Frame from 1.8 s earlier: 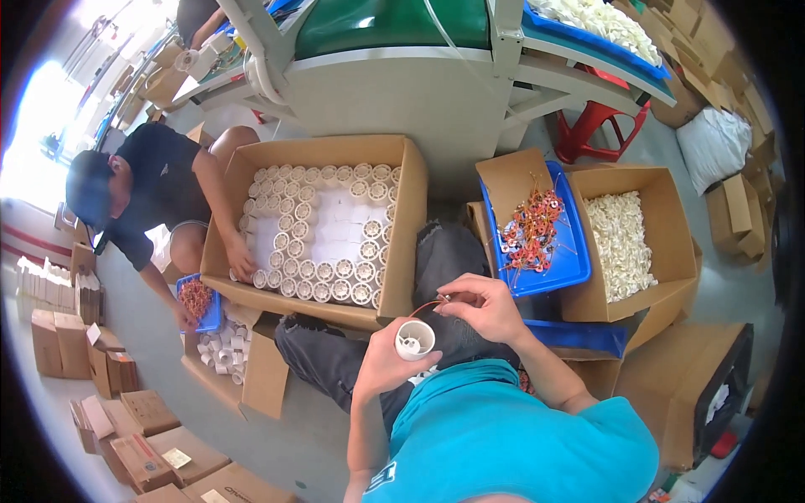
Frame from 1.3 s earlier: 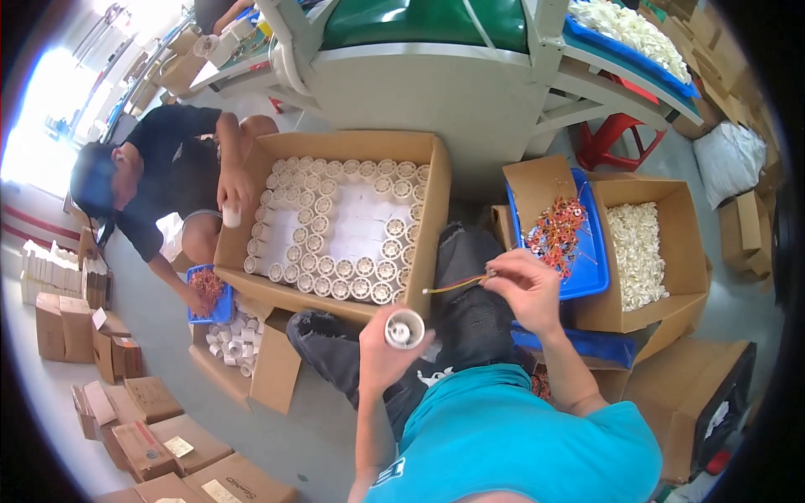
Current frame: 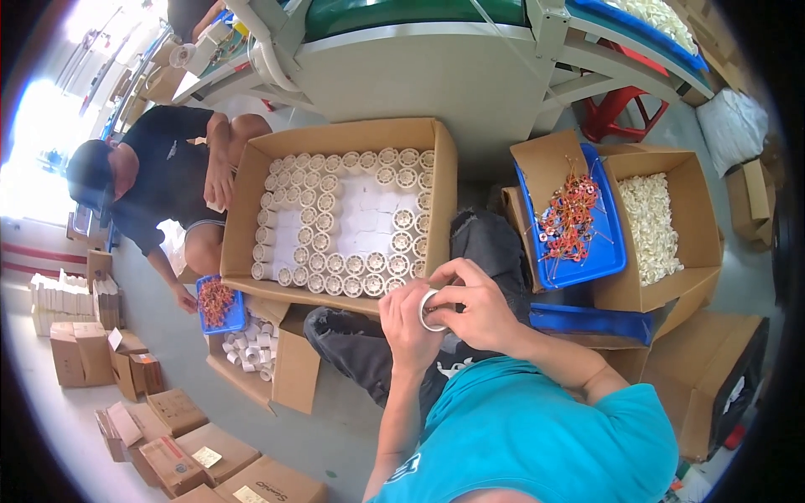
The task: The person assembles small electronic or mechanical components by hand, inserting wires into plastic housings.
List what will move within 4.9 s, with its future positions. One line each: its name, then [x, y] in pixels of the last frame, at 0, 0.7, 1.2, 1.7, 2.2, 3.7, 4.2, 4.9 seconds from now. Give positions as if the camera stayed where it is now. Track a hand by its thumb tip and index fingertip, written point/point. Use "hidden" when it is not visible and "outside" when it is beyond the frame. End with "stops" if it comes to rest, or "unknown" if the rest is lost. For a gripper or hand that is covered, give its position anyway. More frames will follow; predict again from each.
white plastic housing: [431, 311] [434, 310] [440, 305] [450, 281] [334, 8] outside stops
white plastic housing: hidden hidden hidden hidden hidden [367, 182] [416, 286] [472, 303]
small component with orange wires: hidden hidden hidden hidden hidden [592, 237] [602, 210] [589, 226]
left hand: [441, 299]/[425, 286] [445, 302]/[424, 287] [446, 298]/[428, 283] [454, 283]/[441, 264] [368, 26]/[332, 3] [376, 191]/[358, 173] [429, 294]/[419, 265] [497, 321]/[486, 290]
right hand: [434, 315]/[431, 301] [435, 314]/[430, 304] [439, 307]/[435, 298] [446, 291]/[441, 280] [544, 224]/[546, 207] [596, 242]/[600, 234] [602, 218]/[604, 211] [593, 236]/[591, 224]

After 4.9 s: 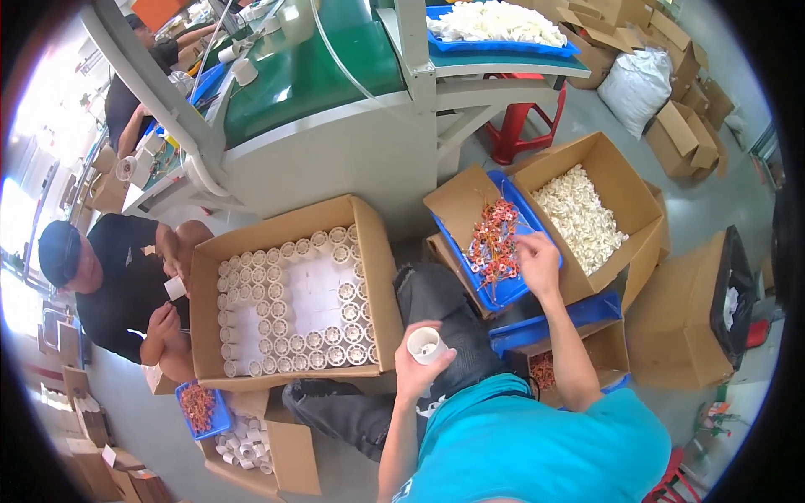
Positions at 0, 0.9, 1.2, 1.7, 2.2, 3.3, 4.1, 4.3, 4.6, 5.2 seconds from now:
white plastic housing: [425, 345] [364, 361] [357, 360] [369, 358] [385, 354] [392, 350] [245, 83] [229, 93] [249, 77] [249, 77]
small component with orange wires: [513, 241] [406, 311] [393, 351] [390, 345] hidden hidden hidden hidden hidden hidden
left hand: [454, 352]/[435, 329] [392, 351]/[360, 343] [382, 343]/[344, 342] [385, 344]/[354, 341] [393, 344]/[373, 334] [403, 346]/[387, 333] [263, 98]/[233, 85] [246, 96]/[219, 91] [313, 243]/[298, 228] [350, 300]/[332, 287]
right hand: [520, 249]/[514, 239] [428, 308]/[423, 296] [413, 351]/[405, 338] [401, 352]/[395, 336] [389, 361]/[382, 351] [396, 352]/[388, 346] [496, 282]/[495, 265] [504, 275]/[503, 263] [533, 243]/[534, 238] [525, 234]/[525, 231]

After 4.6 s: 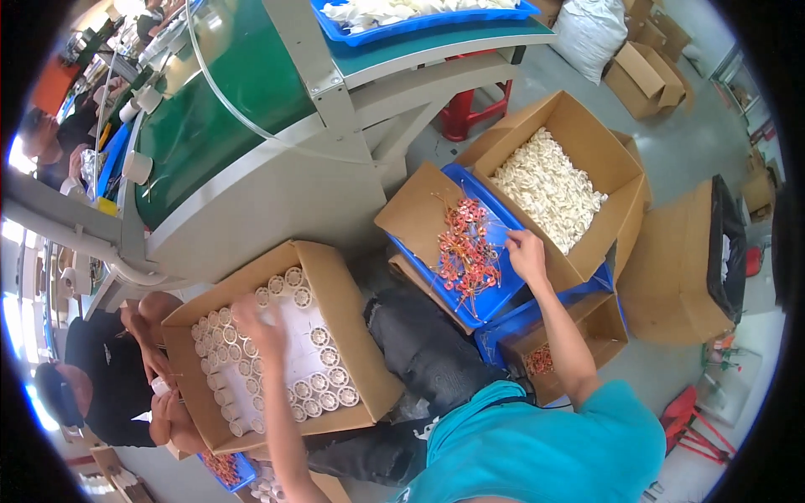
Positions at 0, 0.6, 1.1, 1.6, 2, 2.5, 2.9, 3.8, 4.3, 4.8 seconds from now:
white plastic housing: hidden [315, 337] [370, 400] [381, 437] [356, 415] [358, 416] [379, 411] [379, 414] [380, 407] [176, 274]
small component with orange wires: [498, 243] [493, 234] [448, 301] [394, 406] [386, 393] [385, 422] hidden hidden hidden hidden
left hand: [273, 301]/[253, 290] [328, 341]/[307, 330] [397, 412]/[373, 378] [415, 442]/[391, 423] [373, 399]/[345, 400] [367, 393]/[336, 404] [384, 395]/[360, 399] [390, 399]/[368, 398] [389, 394]/[370, 390] [187, 267]/[162, 260]
right hand: [509, 243]/[509, 237] [498, 234]/[498, 231] [458, 310]/[451, 299] [404, 402]/[392, 396] [412, 386]/[403, 380] [403, 420]/[392, 413] [386, 418]/[374, 412] [383, 416]/[373, 411] [381, 407]/[372, 400] [499, 261]/[496, 251]

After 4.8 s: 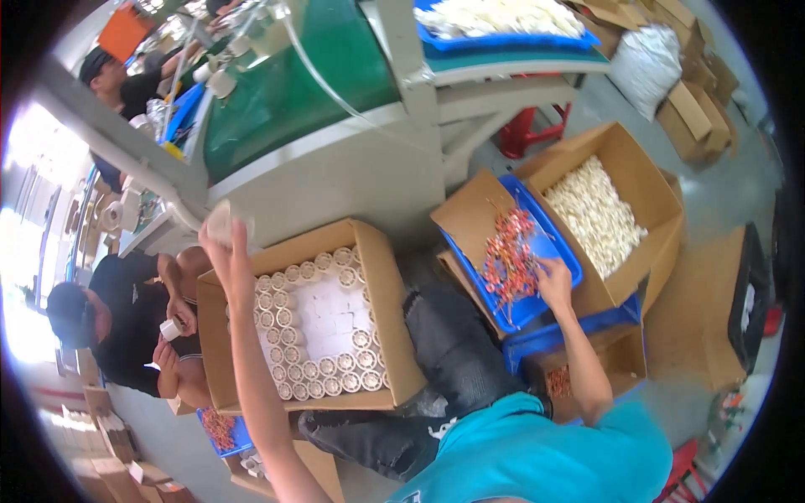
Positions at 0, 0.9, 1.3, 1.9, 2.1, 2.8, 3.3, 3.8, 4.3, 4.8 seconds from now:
white plastic housing: [226, 226] [222, 96] stops
white plastic housing: hidden hidden [341, 275] [339, 402] [350, 408] [339, 401] [337, 409] [344, 406] [321, 430] [347, 390]
small component with orange wires: [533, 262] [563, 256] [520, 287] [371, 338] [352, 357] [320, 366] [314, 377] [315, 375] [326, 351] [358, 398]
left hand: [240, 221]/[214, 212] [343, 284]/[336, 266] [353, 284]/[344, 268] [338, 412]/[336, 381] [354, 425]/[347, 388] [351, 424]/[340, 402] [344, 432]/[337, 412] [350, 430]/[345, 409] [338, 445]/[321, 421] [362, 387]/[324, 387]
right hand: [537, 269]/[536, 259] [570, 248]/[570, 235] [523, 295]/[520, 283] [386, 334]/[370, 330] [358, 346]/[345, 347] [321, 357]/[316, 361] [319, 370]/[311, 374] [321, 366]/[311, 373] [338, 344]/[320, 339] [377, 390]/[360, 387]

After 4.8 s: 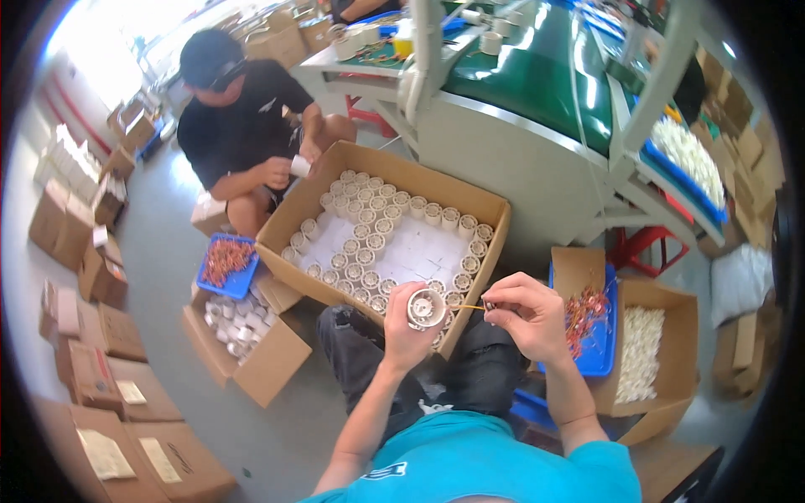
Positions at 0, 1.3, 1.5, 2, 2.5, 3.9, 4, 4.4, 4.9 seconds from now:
white plastic housing: [425, 308] [530, 321] [536, 315] [558, 318] [568, 309] [555, 73] stops
white plastic housing: hidden hidden hidden hidden hidden [430, 290] [430, 293] [437, 263] [455, 351]
small component with orange wires: hidden hidden hidden hidden hidden [589, 325] [590, 329] [604, 343] [493, 333]
left hand: [442, 313]/[421, 288] [457, 301]/[442, 286] [458, 299]/[443, 282] [470, 302]/[453, 283] [477, 300]/[459, 280] [434, 306]/[439, 275] [433, 315]/[436, 283] [439, 277]/[432, 259] [471, 374]/[469, 343]
right hand: [488, 312]/[485, 298] [446, 320]/[447, 306] [451, 316]/[454, 302] [463, 313]/[462, 306] [466, 307]/[465, 298] [590, 328]/[591, 328] [596, 331]/[597, 330] [608, 353]/[609, 346] [511, 338]/[502, 325]

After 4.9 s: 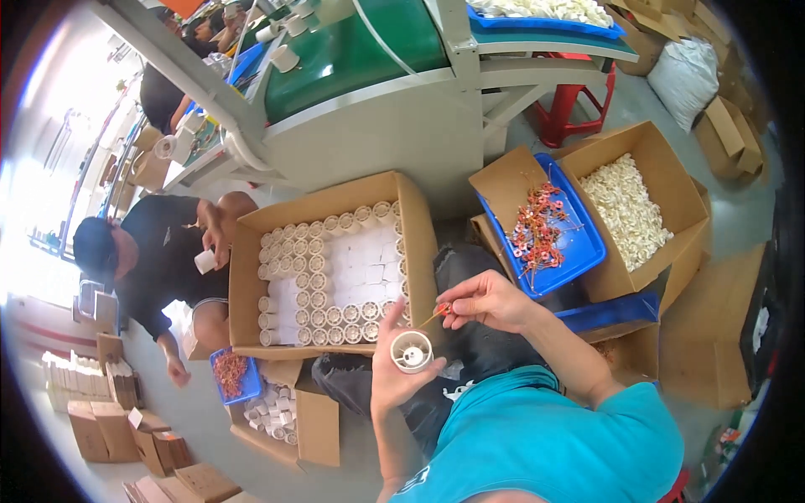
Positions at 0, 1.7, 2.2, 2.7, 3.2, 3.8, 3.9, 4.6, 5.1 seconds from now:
white plastic housing: [411, 351] [409, 333] [407, 337] [404, 334] [417, 303] [275, 68] [252, 80] [279, 65] [279, 65]
white plastic housing: hidden hidden hidden hidden hidden hidden hidden [387, 316] [346, 293]
left hand: [441, 361]/[419, 337] [418, 329]/[401, 315] [419, 329]/[402, 317] [418, 328]/[397, 313] [427, 307]/[410, 283] [282, 69]/[253, 68] [270, 72]/[238, 77] [403, 328]/[394, 301] [345, 303]/[346, 283]
right hand: [456, 307]/[441, 299] [422, 338]/[413, 325] [414, 342]/[408, 330] [410, 334]/[403, 329] [422, 308]/[414, 298] [537, 276]/[540, 259] [540, 272]/[542, 257] [560, 225]/[563, 219] [574, 235]/[575, 226]

